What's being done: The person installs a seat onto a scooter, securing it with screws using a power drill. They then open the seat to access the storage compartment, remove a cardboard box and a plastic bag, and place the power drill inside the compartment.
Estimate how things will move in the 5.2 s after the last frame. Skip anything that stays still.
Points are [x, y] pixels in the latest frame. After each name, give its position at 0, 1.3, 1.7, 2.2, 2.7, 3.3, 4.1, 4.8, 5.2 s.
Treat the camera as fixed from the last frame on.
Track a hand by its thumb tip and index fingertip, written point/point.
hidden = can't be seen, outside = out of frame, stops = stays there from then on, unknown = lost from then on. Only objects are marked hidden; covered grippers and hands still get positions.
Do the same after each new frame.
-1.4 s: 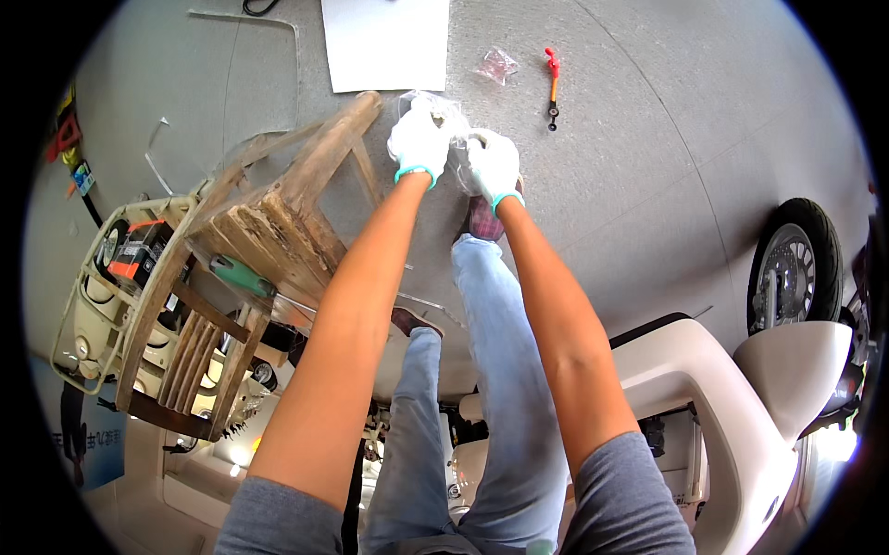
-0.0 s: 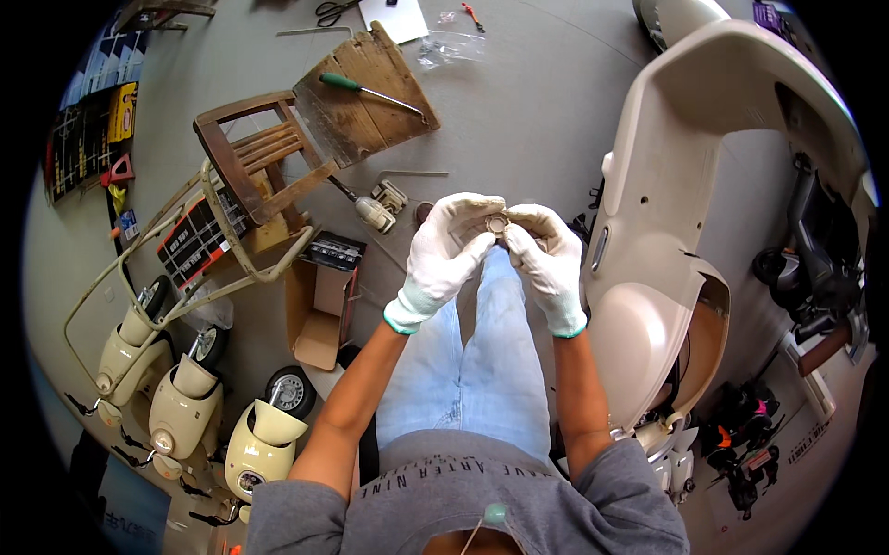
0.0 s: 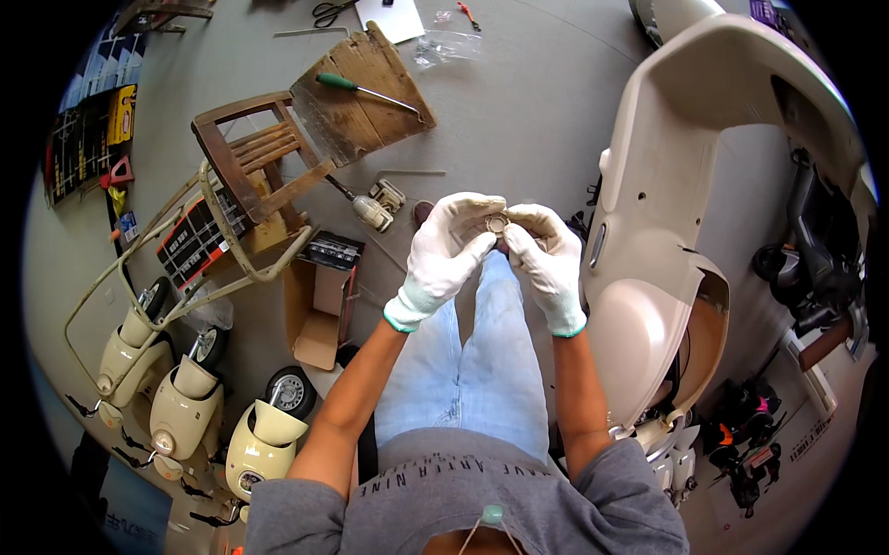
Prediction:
round beige plastic cap: hidden [667, 337] [703, 348] [721, 340] [725, 306] [726, 270] [726, 269] hidden hidden
round beige plastic cap: [496, 223] [688, 361] [711, 373] [731, 349] [735, 311] [736, 272] [723, 255] [712, 243] [691, 219]
left hand: [490, 238]/[483, 199] [668, 330]/[664, 333] [708, 342]/[702, 340] [727, 335]/[719, 339] [733, 308]/[722, 310] [728, 270]/[721, 268] [727, 274]/[721, 272] [726, 279]/[723, 271] [691, 218]/[690, 210]
right hand: [510, 228]/[509, 212] [714, 360]/[699, 352] [726, 373]/[721, 365] [733, 349]/[729, 346] [734, 315]/[728, 312] [742, 274]/[733, 269] [735, 273]/[729, 267] [717, 245]/[712, 241] [696, 220]/[692, 220]

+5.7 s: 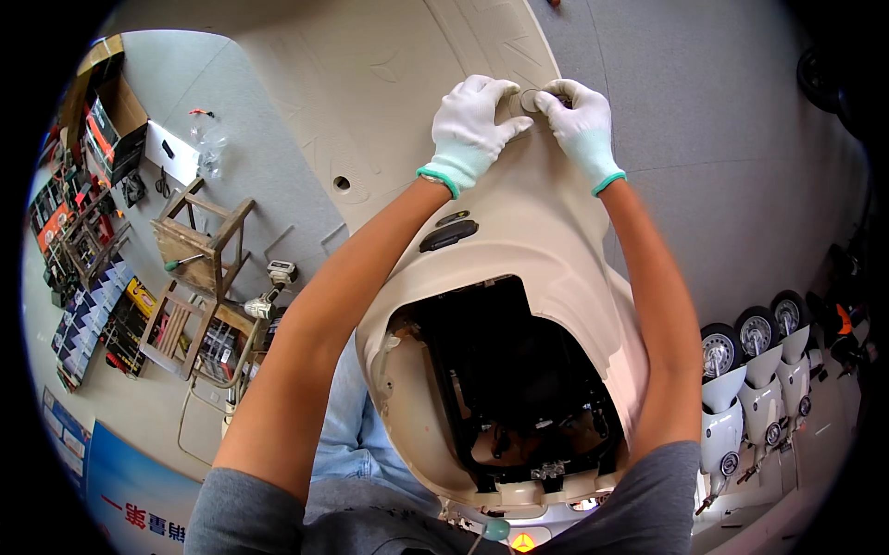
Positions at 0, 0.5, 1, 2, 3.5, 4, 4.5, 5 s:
round beige plastic cap: [529, 101] [532, 101] [532, 102] [531, 105] [533, 105] [581, 97] [543, 86] [547, 83]
left hand: [525, 119]/[512, 89] [537, 113]/[519, 91] [538, 113]/[520, 94] [531, 93]/[513, 85] [529, 88]/[519, 69] [536, 106]/[535, 83] [500, 85]/[511, 96] [512, 88]/[517, 87]
right hand: [540, 95]/[542, 96] [565, 96]/[562, 99] [546, 98]/[550, 98] [539, 104]/[551, 102] [535, 106]/[543, 106] [582, 77]/[563, 84] [556, 91]/[551, 70] [550, 89]/[545, 72]

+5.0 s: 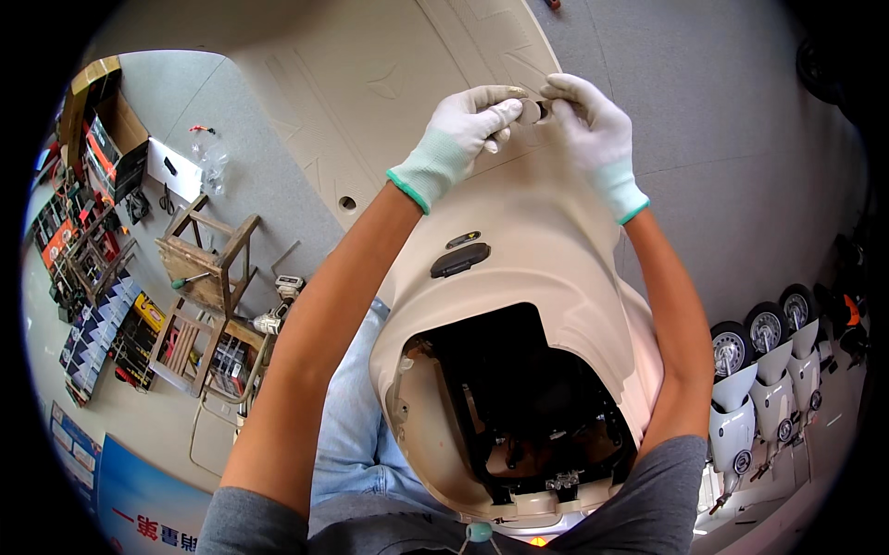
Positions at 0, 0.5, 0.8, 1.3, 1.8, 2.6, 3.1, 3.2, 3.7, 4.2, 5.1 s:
round beige plastic cap: [551, 94] [543, 115] [540, 107] [534, 112] [542, 114] [537, 113] [532, 113] [532, 113] [528, 104] [528, 109] [536, 113]
left hand: [515, 101]/[520, 98] [513, 106]/[511, 98] [515, 114]/[510, 104] [538, 127]/[522, 101] [540, 124]/[530, 106] [535, 101]/[514, 90] [531, 93]/[511, 85] [522, 85]/[504, 81] [525, 95]/[511, 89] [522, 99]/[512, 93] [534, 114]/[533, 110]
right hand: [554, 100]/[548, 82] [544, 115]/[538, 107] [551, 104]/[547, 104] [547, 106]/[550, 106] [550, 109]/[557, 108] [543, 117]/[553, 117] [554, 104]/[552, 108] [549, 100]/[552, 106] [529, 99]/[548, 100] [531, 105]/[554, 102] [540, 123]/[549, 108]

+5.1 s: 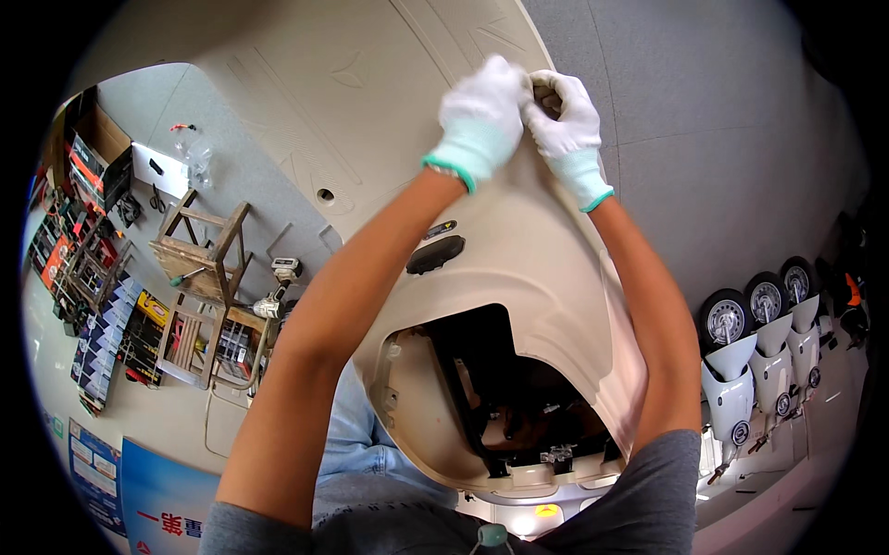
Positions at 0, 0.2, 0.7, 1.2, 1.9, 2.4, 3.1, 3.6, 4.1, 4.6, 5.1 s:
round beige plastic cap: [517, 88] [519, 89] [520, 97] [523, 86] [514, 90] [519, 91] [515, 94] [514, 97] [517, 94] [510, 92] [517, 65]
left hand: [516, 89]/[514, 85] [508, 94]/[507, 76] [512, 102]/[513, 90] [511, 86]/[506, 81] [517, 101]/[503, 79] [516, 98]/[508, 78] [505, 76]/[492, 58] [510, 82]/[493, 68] [507, 79]/[489, 63] [515, 79]/[504, 62] [488, 34]/[492, 34]
right hand: [522, 98]/[532, 82] [523, 98]/[532, 78] [532, 98]/[532, 89] [531, 91]/[534, 80] [529, 87]/[533, 92] [530, 84]/[534, 90] [520, 92]/[539, 84] [519, 95]/[538, 85] [517, 97]/[536, 87] [513, 96]/[534, 85] [545, 74]/[541, 71]

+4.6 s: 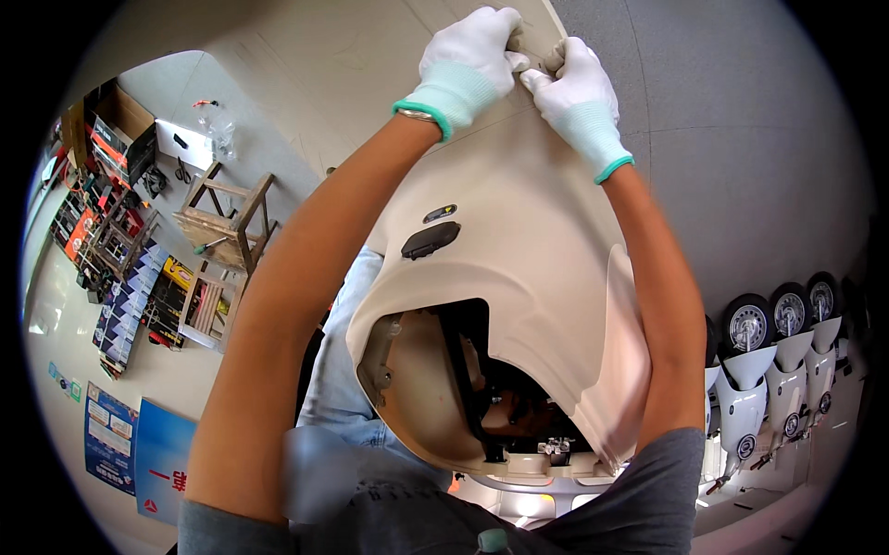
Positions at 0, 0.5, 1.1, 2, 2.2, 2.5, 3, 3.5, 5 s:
round beige plastic cap: hidden hidden hidden [411, 106] [415, 90] [425, 86] [454, 72] [519, 45] [531, 60]
round beige plastic cap: [525, 69] [532, 41] [539, 48] [539, 49] [543, 45] [540, 55] [531, 60] hidden hidden
left hand: [527, 56]/[516, 38] [494, 9]/[500, 9] outside [386, 89]/[415, 69] [394, 88]/[422, 75] [409, 89]/[431, 69] [435, 77]/[446, 63] [517, 58]/[523, 53] [536, 72]/[518, 44]
right hand: [529, 74]/[553, 62] [561, 51]/[559, 48] [550, 57]/[537, 41] [533, 59]/[536, 37] [534, 60]/[538, 37] [531, 60]/[542, 48] [517, 56]/[516, 65] [532, 41]/[530, 42] [563, 48]/[566, 46]

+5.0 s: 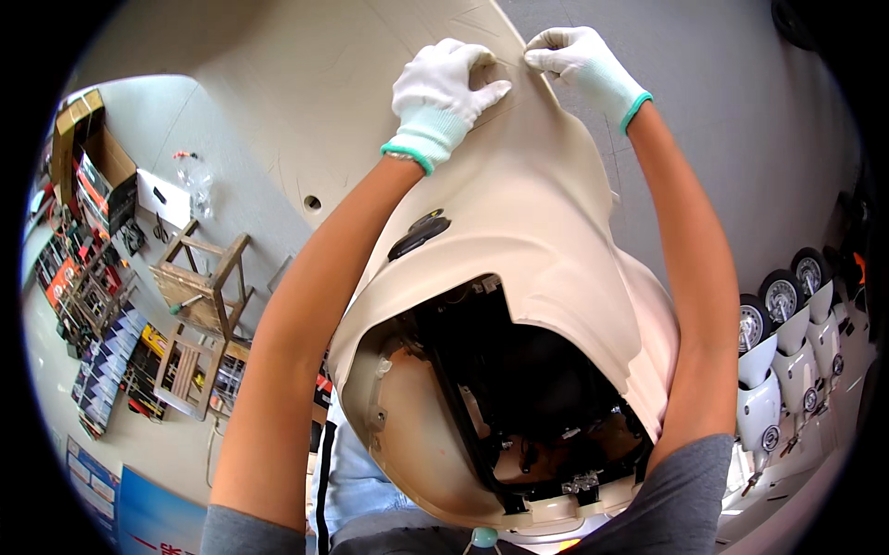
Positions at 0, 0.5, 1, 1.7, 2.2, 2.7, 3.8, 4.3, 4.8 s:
left hand: [502, 83]/[483, 61] [491, 84]/[476, 62] [496, 80]/[483, 64] [490, 61]/[473, 58] [506, 58]/[487, 46] [515, 56]/[487, 47] [507, 76]/[515, 62] [506, 78]/[504, 68] [501, 82]/[497, 70]
right hand: [524, 59]/[526, 59] [504, 67]/[512, 70] [506, 61]/[518, 53] [502, 78]/[521, 77] [502, 82]/[522, 78] [502, 81]/[524, 80] [515, 74]/[521, 70] [521, 64]/[519, 64] [518, 68]/[519, 66]

